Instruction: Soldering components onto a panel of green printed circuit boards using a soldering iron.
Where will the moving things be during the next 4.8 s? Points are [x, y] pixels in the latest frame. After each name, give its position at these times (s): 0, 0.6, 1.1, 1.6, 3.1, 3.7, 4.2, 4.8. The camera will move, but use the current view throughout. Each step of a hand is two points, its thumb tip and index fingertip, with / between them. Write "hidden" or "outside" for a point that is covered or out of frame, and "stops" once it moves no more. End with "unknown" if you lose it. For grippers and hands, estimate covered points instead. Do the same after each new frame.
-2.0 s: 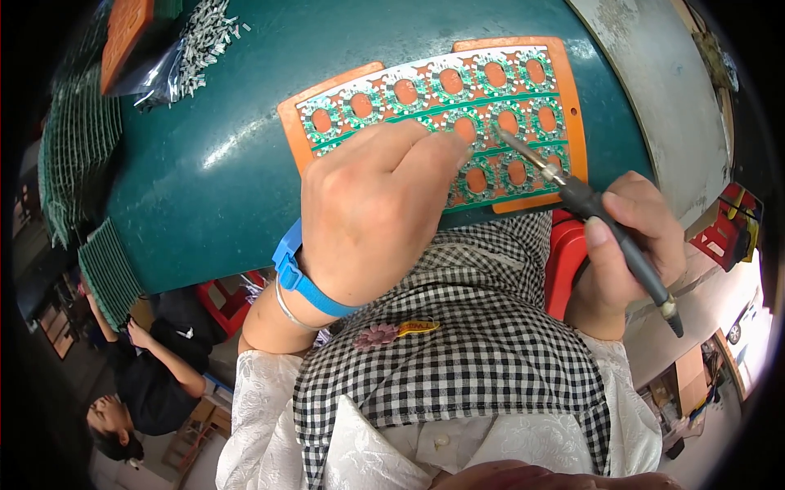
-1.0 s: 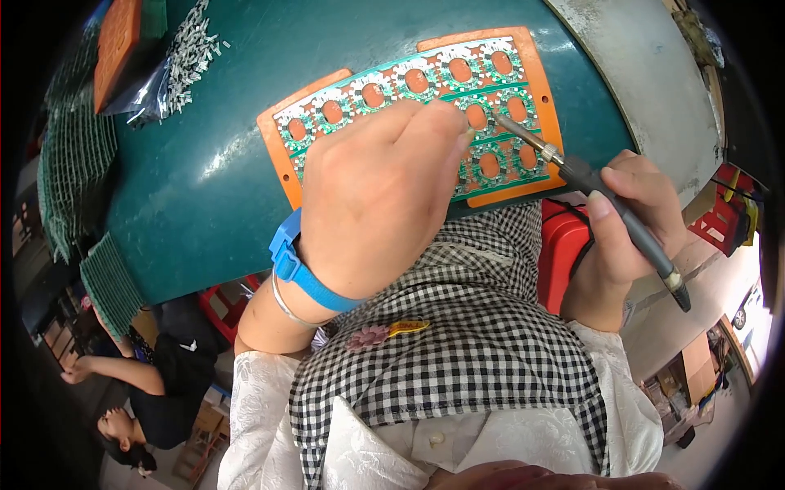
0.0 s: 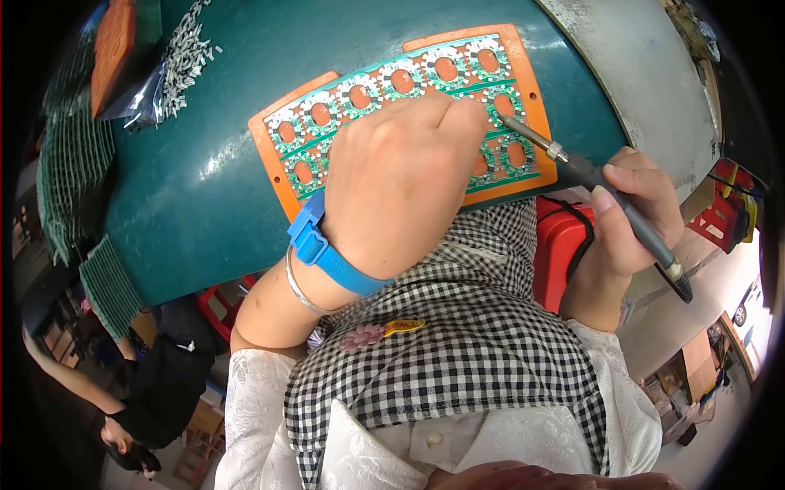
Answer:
soldering iron: [596, 184] [588, 187] [613, 174] [604, 167] [447, 256] [437, 248] [466, 239] [437, 254]
solder wire: hidden hidden hidden hidden [311, 207] [343, 193] [331, 206] [344, 205]
left hand: [470, 134]/[470, 128] [464, 147]/[460, 139] [470, 118]/[469, 112] unknown
right hand: [598, 189]/[616, 173] [588, 191]/[605, 177] [613, 182]/[628, 164] [602, 174]/[617, 156] [453, 268]/[462, 253] [431, 252]/[441, 237] [459, 247]/[479, 227] [435, 259]/[447, 245]

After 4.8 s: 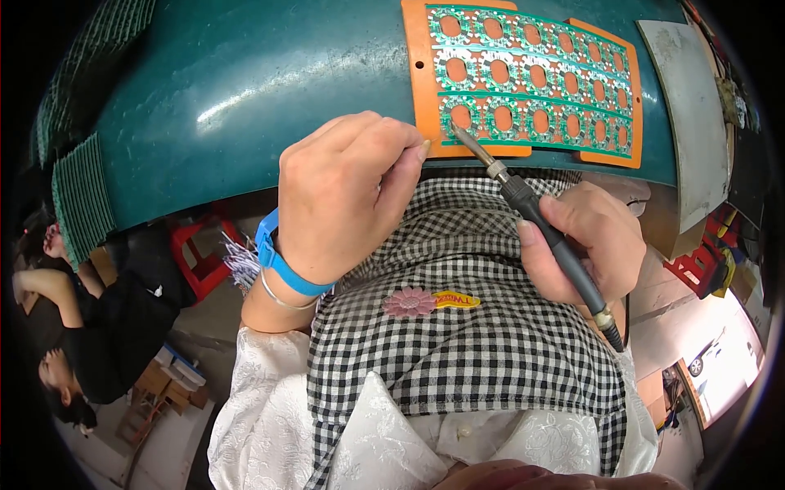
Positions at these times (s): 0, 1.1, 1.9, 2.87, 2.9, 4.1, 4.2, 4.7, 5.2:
soldering iron: [535, 216] [556, 206] [573, 214] [581, 200] [581, 201] [613, 209] [610, 209] [596, 200] [613, 209]
solder wire: [435, 141] [462, 129] [473, 137] [492, 119] [493, 120] [498, 108] [511, 123] [513, 117] [521, 128]
left hand: [410, 144]/[408, 144] [436, 128]/[439, 125] [446, 136]/[452, 133] [464, 119]/[465, 113] [465, 121]/[467, 115] [481, 110]/[481, 111] [488, 124]/[491, 119] [494, 127]/[493, 123] [501, 129]/[504, 125]
right hand: [525, 222]/[554, 206] [546, 213]/[578, 196] [565, 221]/[594, 209] [572, 207]/[598, 192] [572, 208]/[599, 193] [610, 214]/[635, 201] [605, 212]/[631, 199] [591, 204]/[613, 192] [609, 216]/[633, 204]

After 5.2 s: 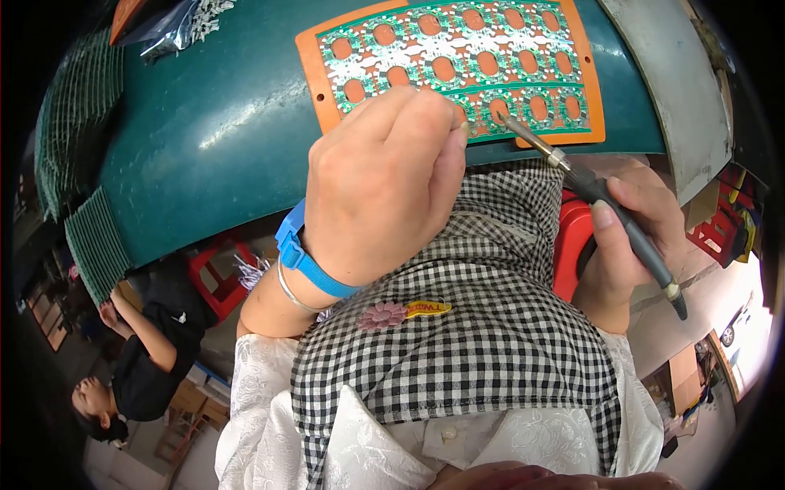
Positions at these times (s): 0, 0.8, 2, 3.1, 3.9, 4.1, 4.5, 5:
soldering iron: [594, 194] [584, 193] [614, 191] [632, 191] [624, 181] [623, 181] [640, 186] [634, 185]
solder wire: [471, 124] [482, 130] [507, 126] [518, 126] [531, 106] [533, 106] [541, 120] [546, 118]
left hand: [452, 130]/[450, 126] [457, 136]/[454, 135] [481, 131]/[483, 125] [493, 131]/[496, 130] [514, 114]/[508, 109] [519, 115]/[509, 112] [514, 122]/[517, 117] [524, 119]/[526, 114]
right hand: [591, 202]/[616, 184] [579, 200]/[603, 183] [607, 196]/[628, 179] [628, 198]/[646, 182] [619, 181]/[635, 167] [619, 182]/[635, 168] [638, 192]/[654, 177] [634, 194]/[646, 177]

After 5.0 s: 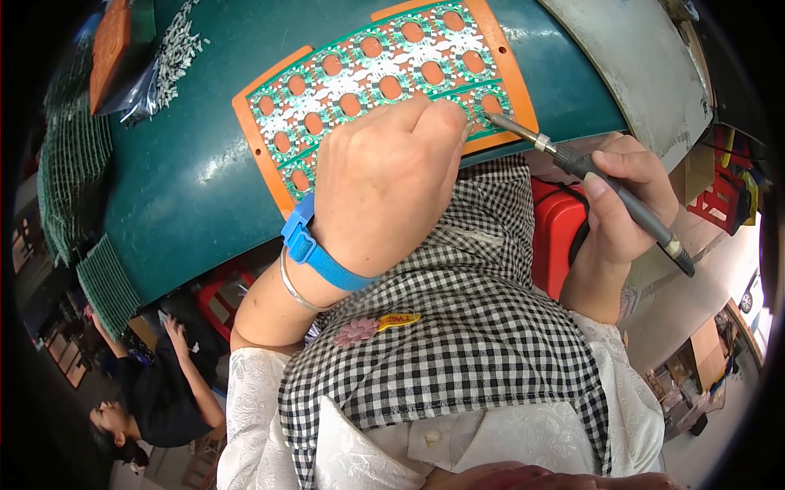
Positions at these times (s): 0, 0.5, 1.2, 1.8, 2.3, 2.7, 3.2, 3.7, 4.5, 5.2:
soldering iron: [589, 171] [587, 173] [589, 173] [603, 162] [600, 161] [639, 153] hidden hidden [631, 45] [610, 53]
green circuit board panel: [373, 93] [373, 93] [373, 93] [373, 93] [373, 93] [373, 93] [418, 85] [406, 82] [154, 251] [150, 248]
solder wire: [475, 122] [481, 131] [475, 117] [494, 112] [496, 112] hidden hidden hidden hidden [118, 190]
left hand: [453, 129]/[452, 123] [457, 136]/[453, 135] [451, 129]/[443, 125] [477, 117]/[473, 111] [476, 116]/[472, 113] [397, 141]/[395, 139] [386, 190]/[339, 94] [402, 149]/[373, 29] [149, 251]/[129, 268] [53, 191]/[59, 193]
right hand: [591, 181]/[601, 160] [592, 183]/[604, 162] [588, 178]/[602, 160] [604, 168]/[617, 149] [602, 171]/[614, 149] [653, 174]/[664, 146] unknown

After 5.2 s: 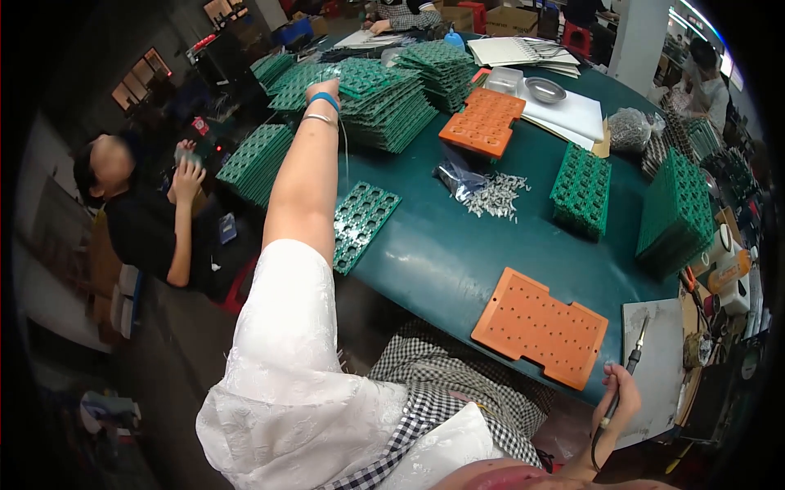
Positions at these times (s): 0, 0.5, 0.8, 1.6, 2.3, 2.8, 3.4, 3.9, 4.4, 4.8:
soldering iron: [630, 365] [625, 382] [622, 382] [623, 376] [615, 377] [605, 366] [612, 359] [613, 357] [583, 355] [573, 353]
green circuit board panel: [300, 86] [316, 89] [295, 84] [297, 84] [545, 320] [545, 322] stops
solder wire: [346, 153] hidden hidden [335, 141] hidden hidden [476, 318] [480, 311] [513, 358] [527, 360]
left hand: [336, 76]/[335, 85] [338, 80]/[334, 90] [343, 75]/[335, 90] [337, 49]/[336, 55] [532, 345]/[533, 348] [485, 305]/[489, 299] [476, 325]/[489, 309] [482, 324]/[494, 308] [513, 348]/[523, 336] [518, 356]/[531, 339]
right hand: [616, 374]/[615, 366] [610, 383]/[611, 376] [609, 386]/[610, 380] [611, 377]/[614, 371] [583, 370]/[608, 361] [582, 367]/[598, 355] [589, 368]/[601, 350] [587, 368]/[604, 349] [549, 366]/[564, 353] [542, 366]/[555, 352]

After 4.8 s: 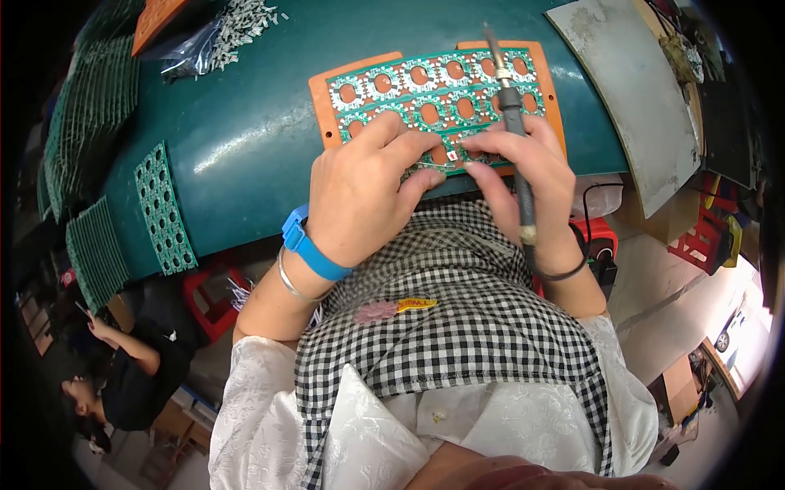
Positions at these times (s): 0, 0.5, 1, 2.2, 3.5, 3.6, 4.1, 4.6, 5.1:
soldering iron: [513, 122] [557, 204] [548, 202] [540, 201] [538, 206] [536, 206] [530, 207] [559, 204] [654, 144]
solder wire: [449, 171] [439, 153] hidden [445, 160] [456, 175] [458, 174] [458, 173] [458, 173] hidden
left hand: [431, 173]/[430, 140] [426, 156]/[422, 154] [430, 163]/[424, 163] [429, 170]/[429, 167] [438, 197]/[442, 191] [438, 197]/[442, 191] [438, 193]/[441, 190] [438, 195]/[440, 190] [425, 201]/[433, 190]
right hand: [479, 165]/[482, 139] [574, 227]/[563, 179] [542, 209]/[556, 181] [535, 208]/[550, 182] [533, 215]/[550, 192] [531, 214]/[549, 191] [526, 216]/[543, 193] [558, 211]/[576, 188] [658, 145]/[676, 137]

